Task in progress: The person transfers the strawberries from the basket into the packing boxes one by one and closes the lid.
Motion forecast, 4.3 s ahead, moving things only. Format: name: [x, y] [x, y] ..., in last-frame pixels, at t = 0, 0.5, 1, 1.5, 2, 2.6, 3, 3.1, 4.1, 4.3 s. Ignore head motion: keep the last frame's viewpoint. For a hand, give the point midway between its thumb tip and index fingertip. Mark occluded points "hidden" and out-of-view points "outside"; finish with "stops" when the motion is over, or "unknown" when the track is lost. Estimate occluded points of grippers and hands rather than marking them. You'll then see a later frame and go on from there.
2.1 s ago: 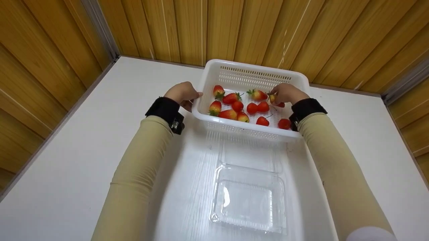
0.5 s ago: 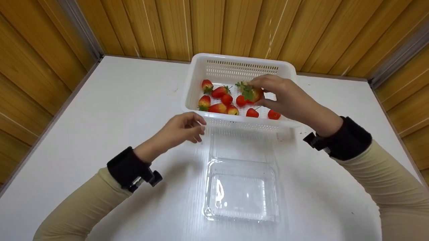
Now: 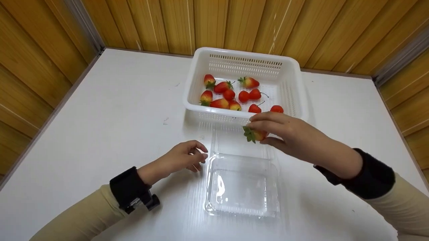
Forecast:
red-yellow strawberry with green leaves: [257, 133] [253, 163] [253, 178] [252, 183] [251, 186] [250, 188] [248, 187] [248, 187] [246, 185] [247, 183]
left hand: [209, 157] [212, 172] [214, 178] [214, 180] [214, 181] [214, 181] [214, 181] [214, 182] [205, 171] [199, 156]
right hand: [258, 138] [255, 166] [254, 181] [253, 186] [253, 189] [252, 190] [254, 189] [253, 189] [253, 189] [257, 182]

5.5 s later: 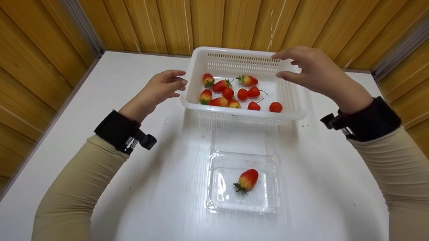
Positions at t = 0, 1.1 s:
right hand: [279, 71] [275, 50]

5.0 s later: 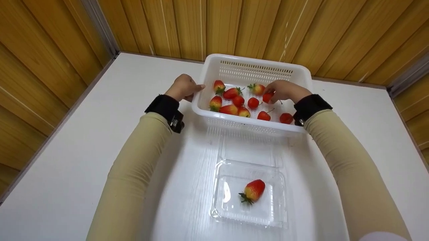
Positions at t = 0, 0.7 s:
round red fruit with thin stem: [268, 98] [271, 83]
right hand: [270, 101] [274, 86]

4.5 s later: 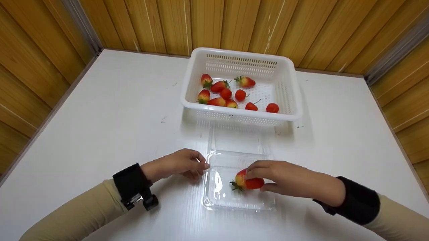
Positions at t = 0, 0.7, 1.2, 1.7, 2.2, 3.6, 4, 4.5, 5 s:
round red fruit with thin stem: [254, 183] [254, 196] [252, 198] [251, 198] [249, 196] [245, 189] stops
left hand: [210, 171] [210, 176] [212, 175] [212, 174] [212, 174] [200, 149] [195, 124] [191, 95] [182, 76]
right hand: [257, 189] [255, 204] [255, 205] [253, 206] [251, 202] [261, 182] [273, 146] [284, 99] [286, 65]

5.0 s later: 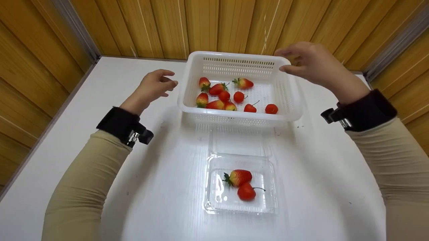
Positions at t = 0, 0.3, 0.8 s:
right hand: [283, 66] [279, 51] [268, 46]

